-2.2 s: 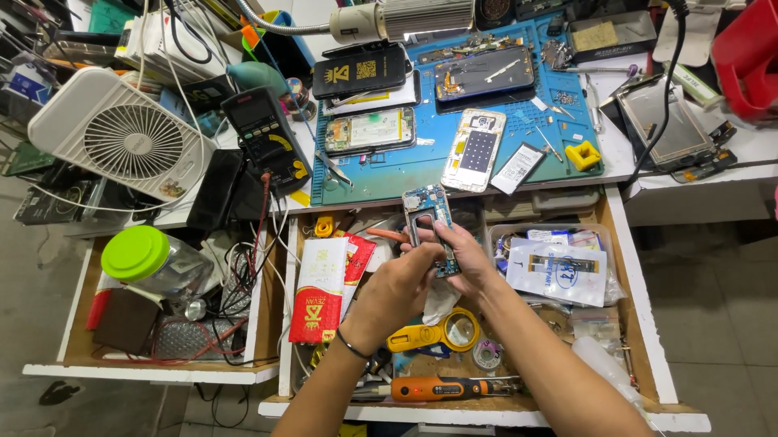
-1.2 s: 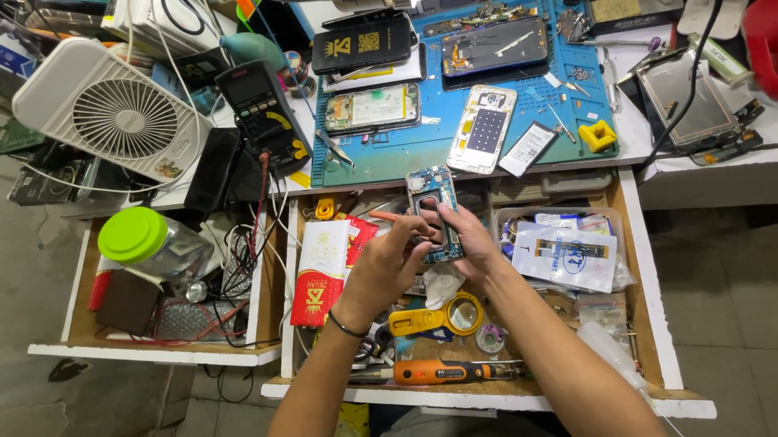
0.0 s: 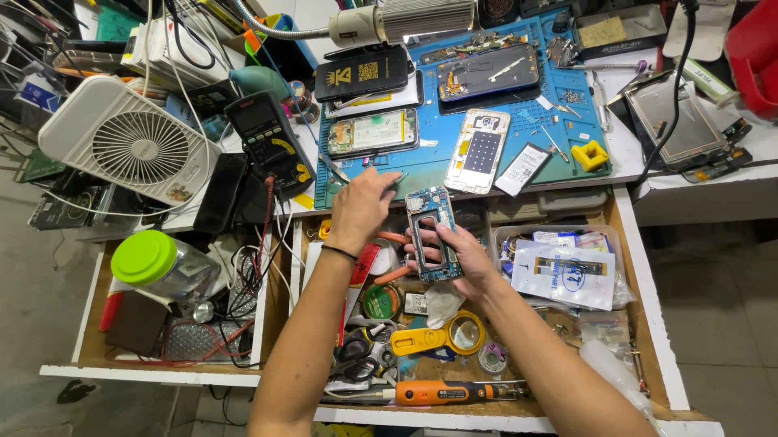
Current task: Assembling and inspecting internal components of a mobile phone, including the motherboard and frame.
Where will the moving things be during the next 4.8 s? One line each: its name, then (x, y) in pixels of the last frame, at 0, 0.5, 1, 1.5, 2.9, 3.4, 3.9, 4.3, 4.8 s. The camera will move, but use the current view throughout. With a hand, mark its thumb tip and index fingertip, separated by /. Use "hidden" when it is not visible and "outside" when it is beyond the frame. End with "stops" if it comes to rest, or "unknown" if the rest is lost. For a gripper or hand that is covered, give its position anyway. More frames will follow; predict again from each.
phone frame: (434, 234) (433, 235) (434, 234) (431, 234) (426, 243) (427, 284) (438, 303) (423, 231) (453, 230)
blue phone motherboard: (446, 227) (446, 227) (446, 226) (443, 226) (436, 234) (426, 269) (436, 286) (413, 221) (438, 235)
small dark precision screwdriver: (396, 178) (386, 183) (376, 189) (362, 174) (322, 202) (383, 231) (405, 259) (367, 216) (391, 220)
left hand: (390, 194)/(400, 179) (382, 206)/(403, 187) (373, 181)/(382, 180) (381, 172)/(356, 151) (336, 206)/(310, 171) (405, 240)/(401, 250) (417, 274)/(413, 274) (391, 224)/(392, 226) (423, 223)/(412, 240)
right hand: (438, 224)/(422, 219) (437, 225)/(421, 220) (438, 226)/(422, 219) (435, 226)/(422, 220) (465, 211)/(410, 234) (448, 229)/(412, 281) (462, 229)/(436, 277) (516, 198)/(435, 214) (456, 212)/(434, 205)

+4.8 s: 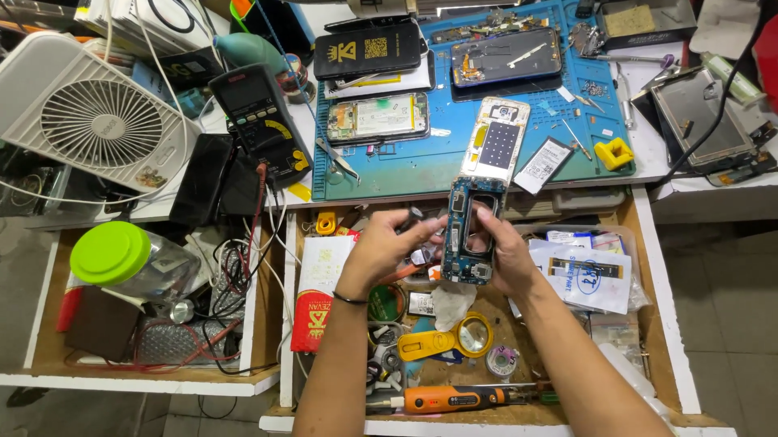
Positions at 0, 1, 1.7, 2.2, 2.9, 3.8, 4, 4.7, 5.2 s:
phone frame: (473, 231) (459, 243) (462, 241) (466, 240) (465, 237) (448, 234) (441, 236) stops
blue phone motherboard: (457, 235) (445, 251) (447, 249) (452, 246) (449, 243) (434, 243) (428, 244) stops
small dark precision screwdriver: (411, 220) (346, 218) (338, 193) (345, 193) (339, 196) (335, 190) (334, 191) (357, 191) (379, 198)
left hand: (448, 225)/(432, 242) (322, 197)/(322, 192) (334, 193)/(304, 187) (342, 193)/(309, 185) (344, 197)/(307, 186) (337, 191)/(296, 183) (340, 191)/(299, 183) (360, 193)/(322, 180) (390, 200)/(369, 181)
right hand: (479, 212)/(452, 202) (482, 212)/(432, 221) (498, 208)/(435, 219) (496, 211)/(446, 209) (491, 209)/(448, 204) (470, 207)/(432, 207) (462, 208)/(425, 209) (460, 208)/(417, 223) (461, 210)/(423, 222)

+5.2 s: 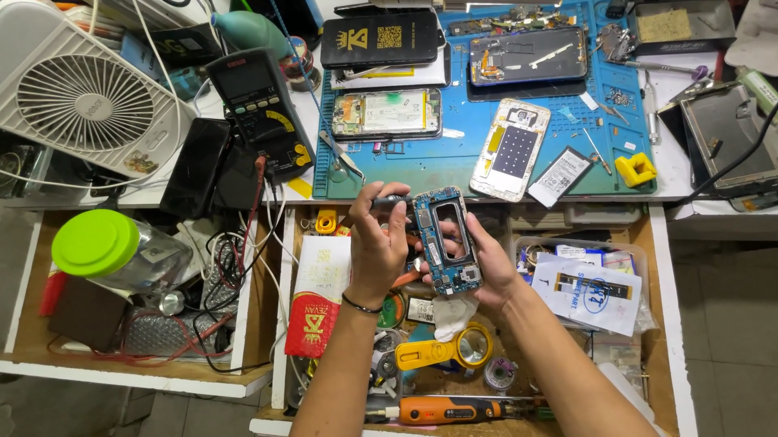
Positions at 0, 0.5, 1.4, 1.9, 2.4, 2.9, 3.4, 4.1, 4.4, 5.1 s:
phone frame: (446, 240) (447, 241) (458, 235) (470, 226) (463, 231) (450, 301) (442, 233) (447, 257) (441, 256) (442, 245)
blue phone motherboard: (433, 249) (432, 248) (443, 242) (452, 229) (446, 238) (447, 318) (455, 245) (462, 251) (455, 250) (457, 239)
small dark precision screwdriver: (389, 203) (386, 205) (378, 215) (379, 214) (351, 210) (400, 242) (367, 217) (336, 210) (345, 198) (386, 186)
left hand: (400, 205)/(380, 184) (404, 210)/(376, 178) (385, 214)/(343, 195) (387, 211)/(345, 193) (368, 207)/(330, 181) (427, 249)/(425, 257) (394, 220)/(385, 235) (324, 193)/(342, 180) (352, 186)/(338, 179) (393, 194)/(383, 170)
right hand: (472, 215)/(431, 226) (471, 216)/(427, 227) (487, 213)/(438, 212) (506, 207)/(455, 196) (498, 208)/(444, 203) (481, 238)/(425, 303) (572, 205)/(469, 222) (454, 236)/(436, 237) (444, 235)/(426, 240) (448, 228)/(428, 231)

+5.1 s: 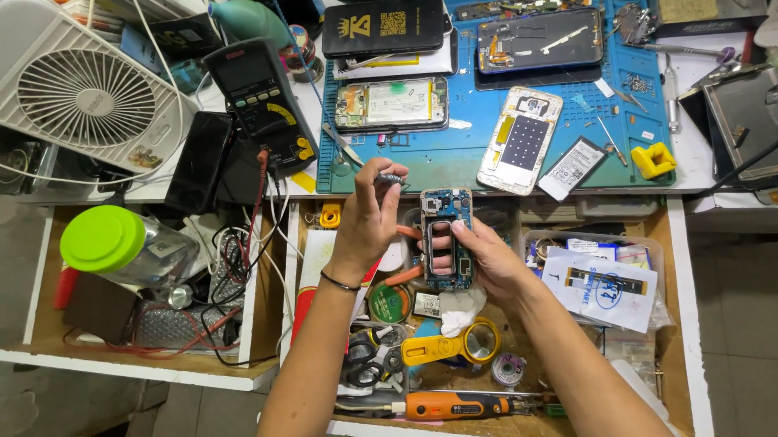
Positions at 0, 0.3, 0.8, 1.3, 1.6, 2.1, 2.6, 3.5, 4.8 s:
phone frame: (447, 239) (447, 241) (447, 240) (448, 241) (446, 240) (446, 240) (446, 241) (456, 240) (472, 255)
blue phone motherboard: (463, 233) (463, 235) (463, 234) (463, 235) (462, 234) (462, 234) (462, 235) (472, 232) (492, 246)
small dark precision screwdriver: (389, 180) (392, 179) (404, 191) (420, 198) (416, 195) (418, 193) (419, 191) (424, 215) (370, 276)
left hand: (397, 187)/(386, 163) (401, 186)/(386, 160) (413, 201)/(404, 175) (424, 207)/(424, 189) (419, 201)/(431, 181) (417, 201)/(433, 181) (420, 196)/(435, 176) (418, 220)/(428, 210) (384, 281)/(363, 271)
right hand: (453, 222)/(434, 225) (454, 219)/(434, 220) (454, 220)/(438, 218) (457, 221)/(442, 218) (458, 217)/(436, 218) (457, 220)/(436, 217) (455, 216)/(434, 216) (486, 211)/(425, 234) (506, 220)/(436, 236)

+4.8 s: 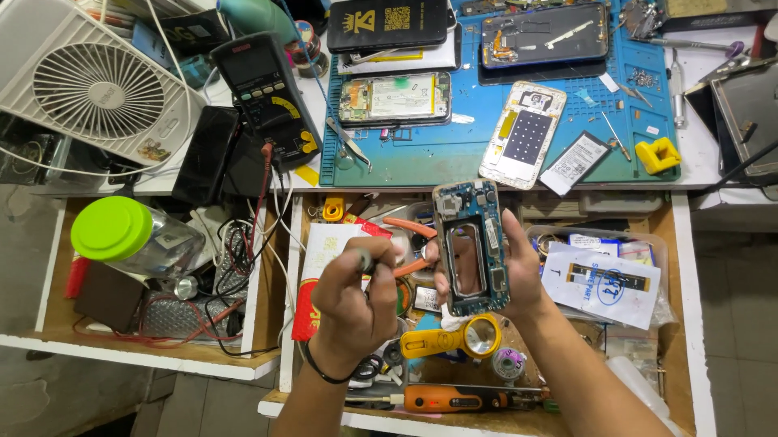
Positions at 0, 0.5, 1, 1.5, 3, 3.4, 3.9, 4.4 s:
phone frame: (470, 246) (481, 229) (481, 228) (483, 228) (484, 234) (485, 231) (493, 230) (482, 233)
blue phone motherboard: (490, 238) (500, 226) (500, 223) (499, 224) (504, 228) (506, 226) (513, 226) (497, 230)
small dark precision screwdriver: (366, 263) (455, 300) (456, 300) (460, 298) (467, 329) (453, 320) (456, 316) (420, 303)
left hand: (381, 270)/(357, 258) (455, 293)/(470, 276) (461, 282)/(475, 271) (467, 282)/(478, 272) (485, 307)/(480, 288) (468, 293)/(472, 280) (469, 294)/(473, 276) (453, 296)/(458, 274)
right hand: (505, 211)/(434, 227) (516, 211)/(450, 215) (524, 200)/(442, 220) (527, 205)/(445, 219) (529, 211)/(446, 225) (538, 202)/(449, 221) (543, 181)/(462, 252) (528, 209)/(446, 222)

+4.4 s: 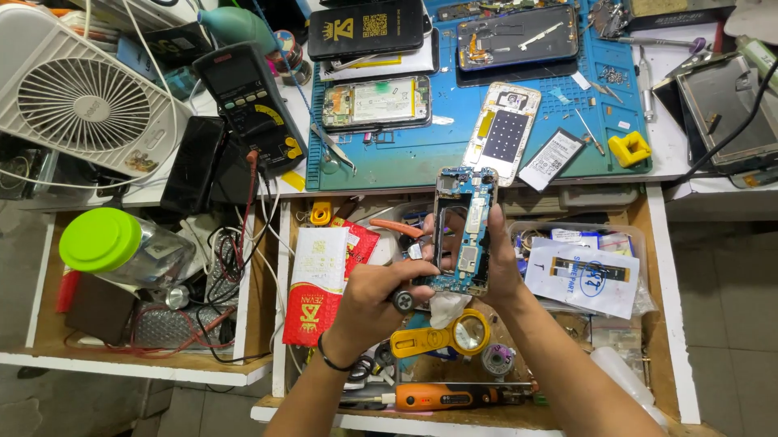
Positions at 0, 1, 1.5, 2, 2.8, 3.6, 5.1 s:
phone frame: (463, 231) (448, 238) (445, 242) (443, 243) (450, 241) (455, 247) (439, 274)
blue phone motherboard: (475, 227) (411, 198) (387, 171) (387, 170) (469, 244) (476, 239) (378, 150)
small dark precision screwdriver: (402, 300) (334, 226) (282, 189) (286, 188) (418, 331) (436, 328) (279, 113)
left hand: (434, 291)/(438, 270) (368, 215)/(378, 210) (312, 178)/(338, 179) (315, 177)/(343, 178) (450, 326)/(447, 304) (456, 311)/(454, 295) (309, 103)/(282, 154)
right hand: (505, 205)/(428, 222) (489, 204)/(414, 231) (470, 210)/(406, 225) (471, 212)/(408, 223) (494, 210)/(416, 227) (487, 218)/(421, 237) (451, 228)/(382, 255)

